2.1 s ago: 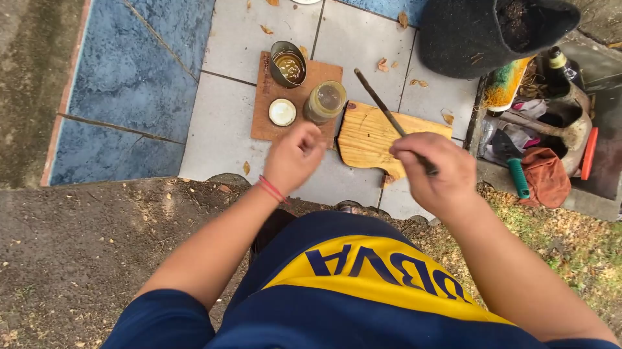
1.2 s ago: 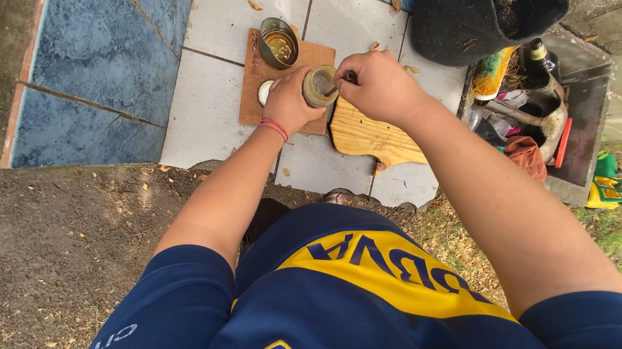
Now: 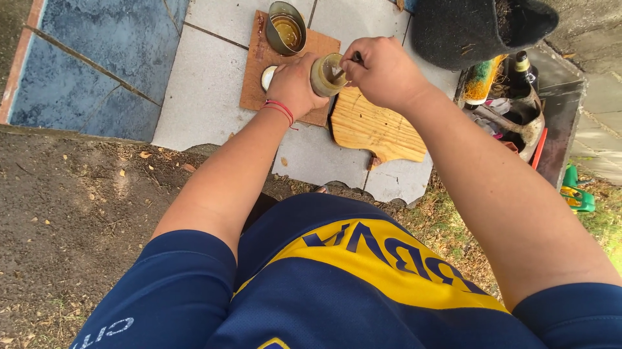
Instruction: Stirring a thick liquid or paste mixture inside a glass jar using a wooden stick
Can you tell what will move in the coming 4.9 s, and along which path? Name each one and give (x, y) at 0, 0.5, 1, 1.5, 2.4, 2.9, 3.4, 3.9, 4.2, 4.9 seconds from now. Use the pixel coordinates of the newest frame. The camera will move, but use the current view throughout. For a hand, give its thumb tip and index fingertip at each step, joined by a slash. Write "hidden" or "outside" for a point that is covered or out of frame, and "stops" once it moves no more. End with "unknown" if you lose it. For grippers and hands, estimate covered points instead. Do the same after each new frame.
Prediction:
glass jar of brown paste: (328, 76) (330, 75) (329, 75) (328, 75) (328, 75) (387, 101) (399, 116) stops
dark wooden stirring stick: (345, 68) (346, 68) (345, 56) (340, 57) (346, 68) (411, 98) (421, 116) (419, 114) (416, 112) (419, 107)
left hand: (327, 97)/(321, 64) (327, 98)/(320, 65) (327, 97)/(319, 65) (328, 99)/(319, 65) (329, 96)/(321, 65) (380, 122)/(379, 91) (391, 143)/(397, 103) stops
right hand: (347, 63)/(345, 70) (352, 61)/(351, 70) (349, 50)/(346, 57) (341, 54)/(337, 61) (353, 61)/(351, 66) (413, 92)/(413, 95) (421, 121)/(418, 120) (425, 114)/(422, 117) (414, 111)/(409, 115) (418, 105)/(411, 111)

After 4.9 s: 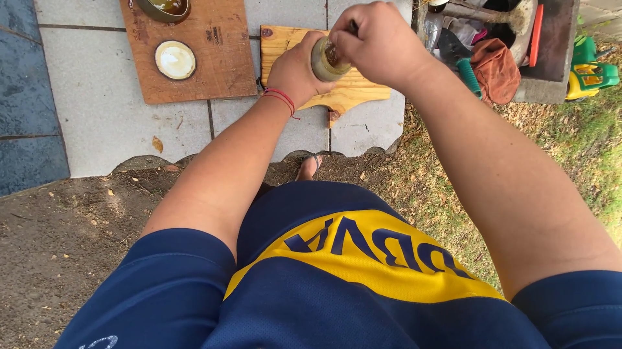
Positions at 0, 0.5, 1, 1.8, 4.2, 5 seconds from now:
dark wooden stirring stick: (342, 41) (343, 42) (343, 43) (345, 35) (355, 49) hidden
right hand: (339, 38)/(335, 49) (337, 42)/(337, 55) (338, 40)/(339, 54) (348, 25)/(349, 40) (366, 41)/(368, 54) unknown

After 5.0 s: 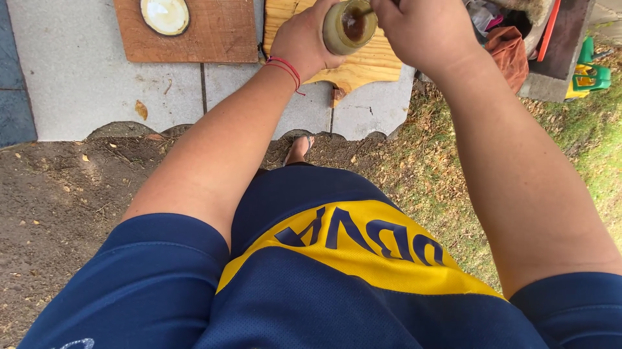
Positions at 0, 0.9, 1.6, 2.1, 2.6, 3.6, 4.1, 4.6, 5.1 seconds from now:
dark wooden stirring stick: hidden (377, 27) (360, 25) (398, 7) (378, 15) outside (421, 3) (384, 14) (375, 11)
left hand: (342, 60)/(345, 7) (349, 61)/(347, 8) (350, 65)/(348, 6) (352, 66)/(348, 9) (351, 66)/(350, 9) (353, 67)/(350, 6) (354, 66)/(350, 6) stops

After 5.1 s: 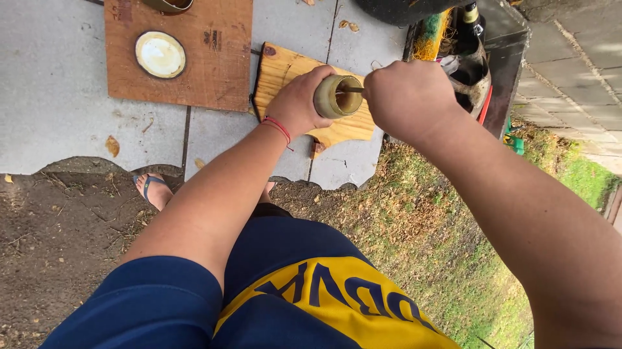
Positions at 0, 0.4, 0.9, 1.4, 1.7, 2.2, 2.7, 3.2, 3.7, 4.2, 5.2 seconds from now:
dark wooden stirring stick: (358, 90) (356, 88) (360, 93) (352, 104) (359, 104) (357, 111) (352, 103) (351, 89) (363, 89) (357, 109) (359, 91)
right hand: (384, 99)/(377, 106) (374, 92)/(384, 103) (388, 97)/(392, 108) (356, 103)/(378, 114) (375, 103)/(390, 115) (380, 111)/(386, 122) (357, 101)/(378, 114) (360, 90)/(377, 103) (369, 92)/(388, 103) (362, 103)/(385, 115) (385, 97)/(386, 105)

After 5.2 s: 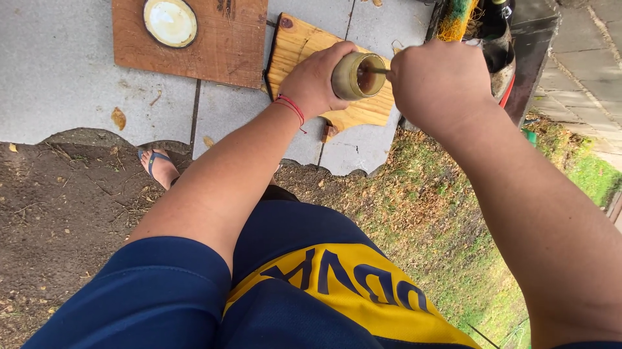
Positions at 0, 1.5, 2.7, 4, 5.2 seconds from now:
dark wooden stirring stick: (383, 72) (374, 85) (383, 71) (417, 92) (382, 86)
right hand: (411, 80)/(411, 88) (388, 81)/(405, 99) (389, 73)/(411, 91) (453, 104)/(476, 139) (414, 89)/(414, 97)

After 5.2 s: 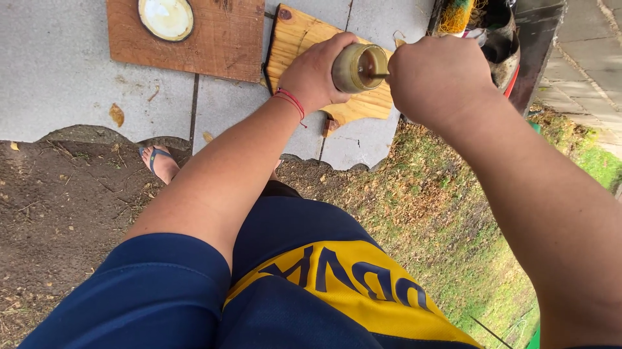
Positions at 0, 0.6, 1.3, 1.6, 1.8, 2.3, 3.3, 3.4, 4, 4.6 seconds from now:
glass jar of brown paste: (359, 68) (358, 68) (356, 68) (359, 67) (358, 66) (353, 69) (355, 67) (355, 66) (351, 67) (344, 67)
dark wooden stirring stick: (383, 77) (404, 66) (368, 68) (382, 75) (376, 55) (388, 67) (386, 58) (389, 60) stops
left hand: (350, 100)/(355, 46) (351, 101)/(355, 47) (350, 100)/(354, 50) (351, 99)/(355, 46) (351, 100)/(355, 46) (360, 110)/(364, 30) (353, 100)/(368, 47) (353, 100)/(366, 49) (354, 100)/(364, 48) (339, 102)/(348, 53)
right hand: (416, 78)/(416, 87) (428, 62)/(431, 82) (379, 68)/(401, 82) (395, 71)/(413, 84) (388, 57)/(399, 75) (380, 67)/(373, 70) (380, 53)/(378, 68) (383, 58)/(382, 72) (377, 58)/(373, 72) (382, 56)/(376, 71)

